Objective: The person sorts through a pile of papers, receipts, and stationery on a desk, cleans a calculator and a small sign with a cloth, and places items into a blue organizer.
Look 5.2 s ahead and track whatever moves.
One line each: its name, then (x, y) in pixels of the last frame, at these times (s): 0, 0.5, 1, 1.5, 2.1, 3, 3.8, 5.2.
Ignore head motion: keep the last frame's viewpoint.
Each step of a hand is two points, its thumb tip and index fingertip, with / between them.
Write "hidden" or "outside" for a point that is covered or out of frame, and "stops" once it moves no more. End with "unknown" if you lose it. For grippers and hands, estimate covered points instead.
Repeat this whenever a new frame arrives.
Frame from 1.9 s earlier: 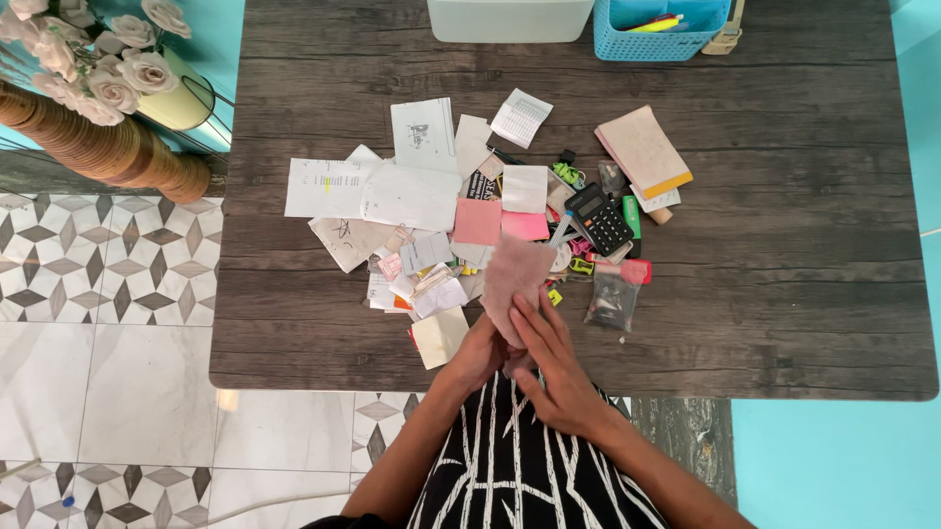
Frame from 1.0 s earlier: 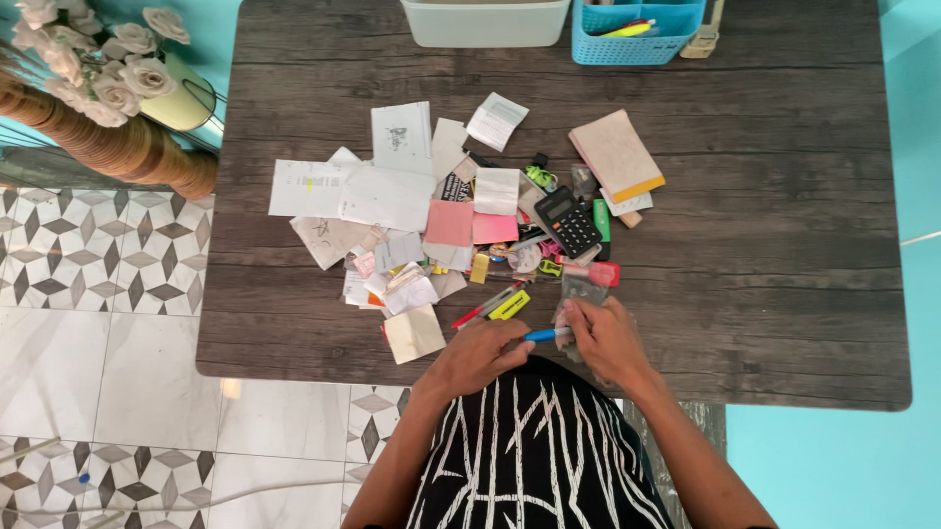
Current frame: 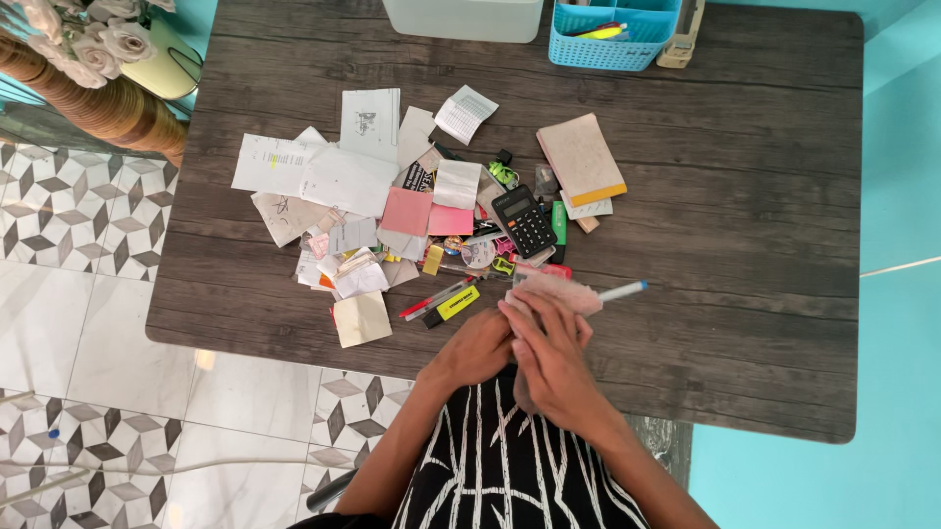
pink and green cleaning cloth: (559, 298) (566, 334) (661, 301) (586, 263) (579, 354) (575, 290) (628, 276) (639, 160)
blue-capped white pen: (595, 298) (563, 290) (539, 240) (541, 264) (543, 289) (581, 268) (582, 300) (607, 106)
left hand: (520, 333)/(524, 323) (537, 302)/(535, 293) (504, 254)/(505, 241) (544, 286)/(546, 281) (521, 273)/(528, 266) (557, 296)/(572, 303) (563, 316)/(563, 333) (588, 122)/(583, 97)
right hand: (520, 347)/(507, 308) (570, 282)/(567, 290) (703, 257)/(674, 283) (555, 270)/(543, 251) (587, 293)/(573, 330) (582, 272)/(576, 255) (655, 251)/(643, 243) (632, 119)/(635, 112)

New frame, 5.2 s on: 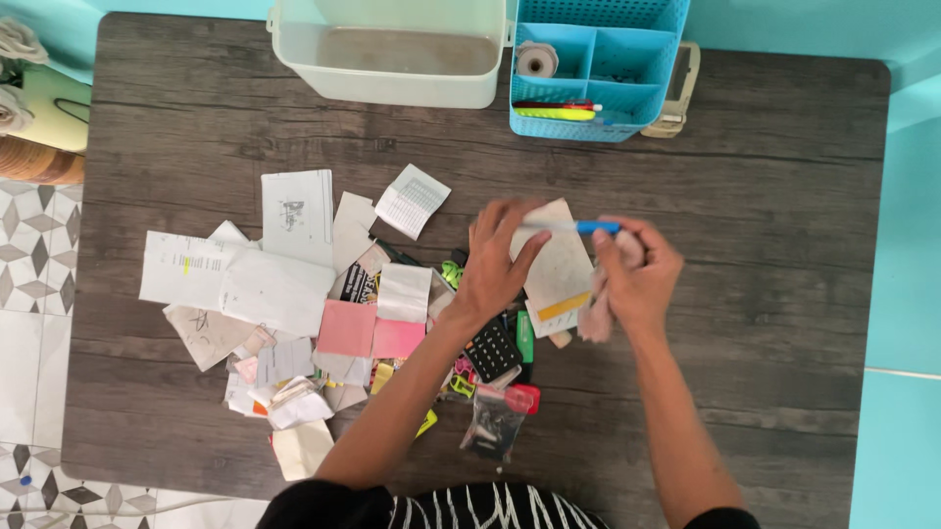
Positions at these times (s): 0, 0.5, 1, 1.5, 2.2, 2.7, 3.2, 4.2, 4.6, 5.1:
pink and green cleaning cloth: (609, 287) (614, 146) (629, 204) (589, 373) (550, 443) (558, 461) (560, 510) (561, 471) (528, 517) (553, 475)
blue-capped white pen: (569, 226) (570, 89) stops
small black tape dispenser spool: (459, 257) (463, 259) (467, 260) (471, 261) hidden hidden (499, 445) hidden hidden hidden
left hand: (547, 241)/(540, 208) (568, 146)/(559, 91) (507, 205)/(515, 168) (474, 277)/(467, 254) (534, 437)/(542, 421) (539, 466)/(541, 441) (504, 458)/(495, 435) (541, 480)/(548, 468) (512, 467)/(522, 441) (520, 485)/(521, 480)
right hand: (600, 234)/(605, 222) (599, 95)/(612, 84) (627, 141)/(648, 118) (624, 359)/(641, 325) (556, 451)/(547, 393) (579, 483)/(567, 410) (553, 518)/(589, 478) (568, 468)/(559, 454) (515, 527)/(528, 479) (566, 447)/(544, 435)

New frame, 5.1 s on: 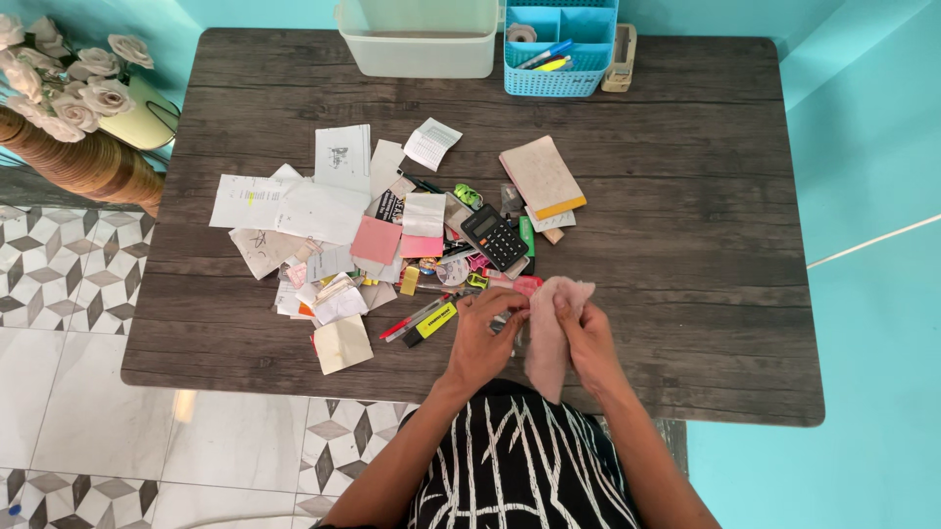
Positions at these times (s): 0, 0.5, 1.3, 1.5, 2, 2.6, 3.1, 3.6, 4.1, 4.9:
pink and green cleaning cloth: (551, 331) (569, 304) (579, 275) (610, 269) (649, 195) (675, 101) (683, 76) (672, 89) (594, 251) (525, 349)
small black tape dispenser spool: hidden (540, 286) (561, 256) (573, 236) (620, 156) (646, 59) (623, 38) (616, 47) stops
left hand: (523, 315)/(524, 307) (526, 293)/(534, 287) (549, 268)/(552, 266) (558, 248)/(561, 247) (605, 173)/(603, 168) (623, 130)/(611, 105) (631, 118)/(608, 71) (628, 139)/(611, 101) (579, 257)/(576, 218) (514, 351)/(507, 328)
right hand: (560, 298)/(542, 301) (566, 314)/(577, 265) (583, 268)/(586, 250) (614, 263)/(613, 251) (622, 182)/(639, 146) (639, 90)/(648, 74) (619, 66)/(623, 46) (627, 74)/(645, 36) (596, 246)/(608, 215) (533, 348)/(536, 330)

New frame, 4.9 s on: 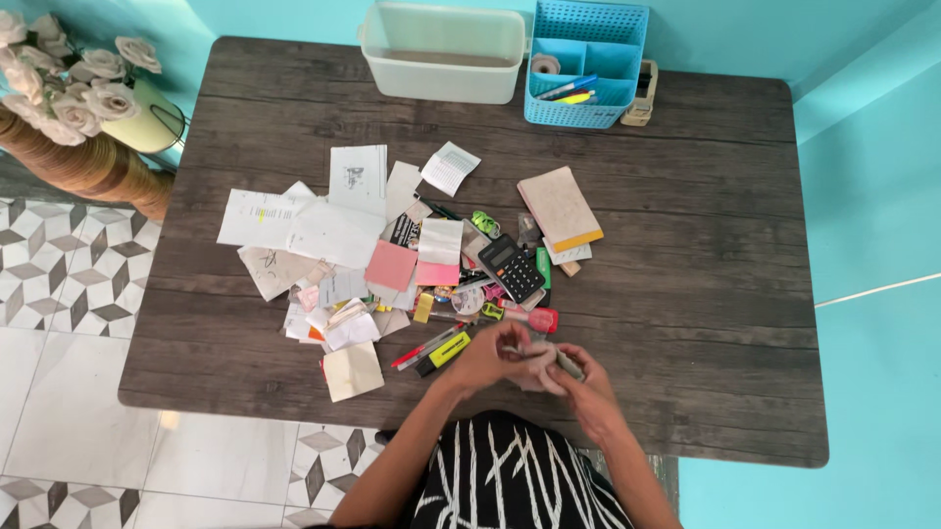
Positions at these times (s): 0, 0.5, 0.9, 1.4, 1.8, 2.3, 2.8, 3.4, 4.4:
pink and green cleaning cloth: (543, 367) (579, 374) (577, 380) (591, 366) (622, 342) (544, 337) (578, 310) (577, 298) (572, 307)
black calculator: (510, 267) (512, 253) (511, 245) (508, 268) (508, 310) (547, 295) (555, 318) (551, 321) (548, 333)
left hand: (533, 370)/(526, 347) (515, 271)/(484, 257) (525, 264)/(482, 250) (504, 281)/(484, 261) (496, 314)/(489, 297) (523, 339)/(525, 293) (549, 350)/(551, 306) (532, 321)/(542, 295) (531, 331)/(540, 308)
right hand: (550, 366)/(551, 348) (588, 382)/(586, 364) (608, 372)/(599, 373) (658, 368)/(627, 353) (693, 352)/(655, 327) (560, 392)/(536, 349) (586, 301)/(589, 280) (570, 287)/(561, 283) (573, 289)/(563, 292)

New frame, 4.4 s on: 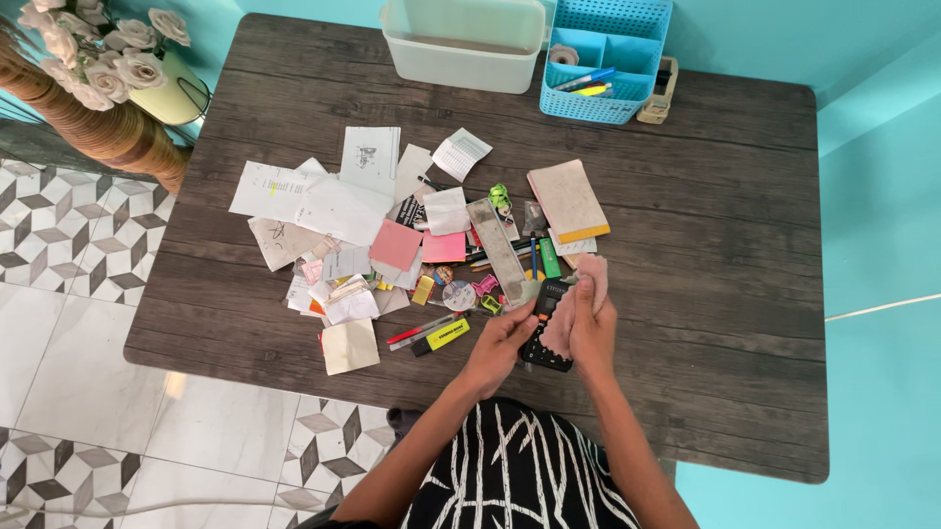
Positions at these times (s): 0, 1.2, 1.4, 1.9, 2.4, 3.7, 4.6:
pink and green cleaning cloth: (576, 301) (552, 294) (563, 299) (548, 298) (541, 320) (552, 329) (511, 330)
black calculator: (550, 323) (543, 331) (534, 352) (531, 356) (522, 302) (545, 297) (515, 282)
left hand: (534, 322)/(545, 301) (536, 335)/(542, 313) (530, 343)/(534, 341) (531, 340)/(539, 345) (515, 322)/(517, 296) (521, 336)/(527, 285) (491, 288)/(523, 275)
right hand: (578, 283)/(568, 287) (578, 272)/(611, 234) (547, 291)/(578, 244) (537, 289)/(561, 245) (552, 304)/(549, 281) (546, 335)/(536, 316) (508, 346)/(520, 299)

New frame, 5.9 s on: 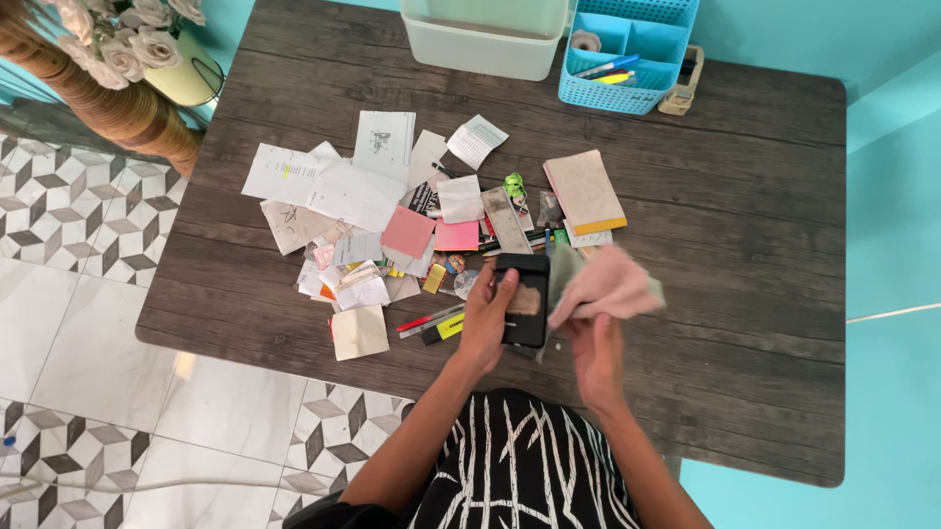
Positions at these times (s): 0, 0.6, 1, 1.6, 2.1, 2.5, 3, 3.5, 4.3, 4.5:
pink and green cleaning cloth: (603, 288) (561, 293) (544, 300) (523, 345) (513, 284) (480, 287) (459, 268) (433, 246) (504, 288) (506, 299)
black calculator: (522, 300) (542, 339) (538, 344) (509, 281) (493, 258) (461, 252) (446, 244) (437, 230) (472, 273) (473, 279)
left hand: (510, 275)/(514, 260) (547, 301)/(548, 262) (528, 300)/(521, 266) (499, 264)/(490, 241) (473, 250)/(500, 242) (439, 236)/(470, 234) (425, 233)/(450, 229) (420, 218)/(439, 216) (437, 256)/(453, 239) (437, 263)/(456, 246)
right hand: (608, 318)/(586, 293) (618, 269)/(570, 234) (588, 271)/(561, 253) (534, 342)/(533, 307) (487, 335)/(502, 280) (470, 324)/(476, 284) (449, 304)/(450, 261) (437, 265)/(452, 217) (521, 268)/(525, 252) (527, 266)/(506, 261)

